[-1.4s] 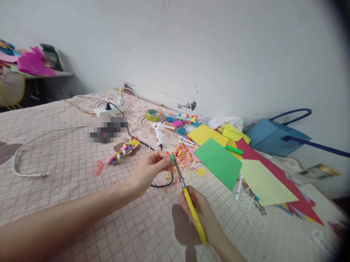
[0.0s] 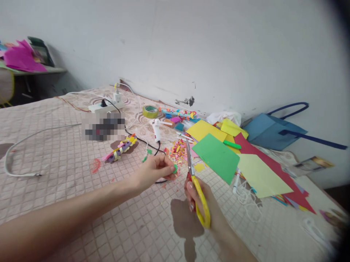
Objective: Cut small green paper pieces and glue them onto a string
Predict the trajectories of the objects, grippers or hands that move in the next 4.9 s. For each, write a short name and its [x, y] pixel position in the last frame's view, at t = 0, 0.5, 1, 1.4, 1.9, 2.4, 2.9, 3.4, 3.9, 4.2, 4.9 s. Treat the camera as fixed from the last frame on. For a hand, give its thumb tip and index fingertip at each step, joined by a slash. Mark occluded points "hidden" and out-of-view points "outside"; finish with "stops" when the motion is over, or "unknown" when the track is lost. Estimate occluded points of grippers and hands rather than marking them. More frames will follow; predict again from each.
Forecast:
scissors with yellow and red handles: [194, 180] [191, 180] [198, 180] [196, 180] [187, 187] stops
small green paper piece: [175, 169] [178, 192] [179, 184] [180, 185] [172, 155] [171, 155] [171, 155] [171, 155] [171, 154] [170, 153] [170, 151]
left hand: [178, 168]/[173, 171] [178, 192]/[179, 192] [183, 190]/[176, 190] [184, 186]/[177, 187] [171, 155]/[168, 159] stops
right hand: [184, 182]/[186, 191] [179, 190]/[185, 187] [184, 184]/[188, 184] [181, 185]/[187, 184] [178, 191]/[180, 193] [178, 192]/[183, 197] stops

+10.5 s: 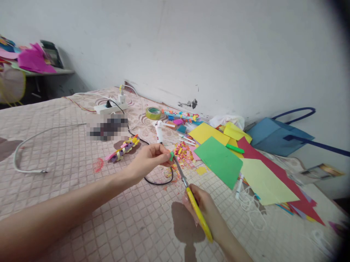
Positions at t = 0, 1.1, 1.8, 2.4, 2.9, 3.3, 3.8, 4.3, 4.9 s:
scissors with yellow and red handles: [189, 191] [189, 191] [190, 192] [190, 191] [202, 181] [208, 175] [206, 173] [209, 171] [204, 170]
small green paper piece: [171, 156] [171, 156] [171, 157] [171, 156] [172, 160] [176, 169] [184, 196] [182, 186] [180, 180]
left hand: [173, 155]/[169, 158] [173, 154]/[169, 157] [174, 156]/[170, 159] [173, 154]/[169, 157] [175, 159]/[170, 161] [178, 167]/[172, 171] [188, 198]/[182, 198] [185, 185]/[178, 187] [182, 179]/[177, 181]
right hand: [181, 198]/[187, 203] [181, 196]/[188, 203] [181, 196]/[188, 203] [181, 196]/[188, 203] [193, 181]/[198, 186] [205, 175]/[210, 174] [206, 177]/[209, 169] [201, 174]/[202, 173] [205, 175]/[209, 167]

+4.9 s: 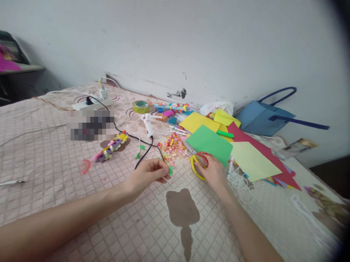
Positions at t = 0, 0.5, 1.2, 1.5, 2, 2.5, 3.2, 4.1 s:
small green paper piece: [171, 170] [173, 173] [174, 175] [174, 177] [174, 172] [175, 174] [172, 177] [173, 174]
left hand: [173, 169]/[168, 172] [174, 173]/[171, 175] [175, 175]/[172, 176] [176, 178]/[170, 178] [174, 174]/[170, 176] stops
right hand: [198, 162]/[200, 154] [172, 178]/[170, 177] [174, 179]/[174, 184] [174, 180]/[174, 185] [177, 174]/[177, 180] [181, 169]/[177, 178] [176, 174]/[173, 184] [176, 175]/[177, 181]

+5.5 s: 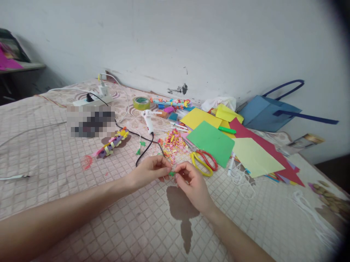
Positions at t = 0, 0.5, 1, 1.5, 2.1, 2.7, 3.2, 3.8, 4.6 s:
scissors with yellow and red handles: [200, 156] [200, 156] [200, 156] [200, 156] [198, 156] [199, 155] [192, 160] [188, 164] [185, 168]
small green paper piece: [172, 173] [171, 172] [174, 173] [173, 171] [170, 168] [169, 165] [172, 170] [170, 165] [163, 157]
left hand: [175, 170]/[171, 171] [173, 169]/[173, 169] [175, 176]/[175, 173] [175, 173]/[172, 172] [175, 171]/[168, 172] [173, 166]/[168, 169] [175, 172]/[170, 173] [172, 165]/[167, 167] [165, 157]/[161, 159]
right hand: [176, 174]/[176, 174] [175, 172]/[176, 177] [176, 175]/[177, 175] [175, 174]/[176, 176] [201, 156]/[205, 156] [200, 157]/[205, 156] [178, 172]/[183, 167] [179, 169]/[181, 171] [177, 175]/[182, 177]

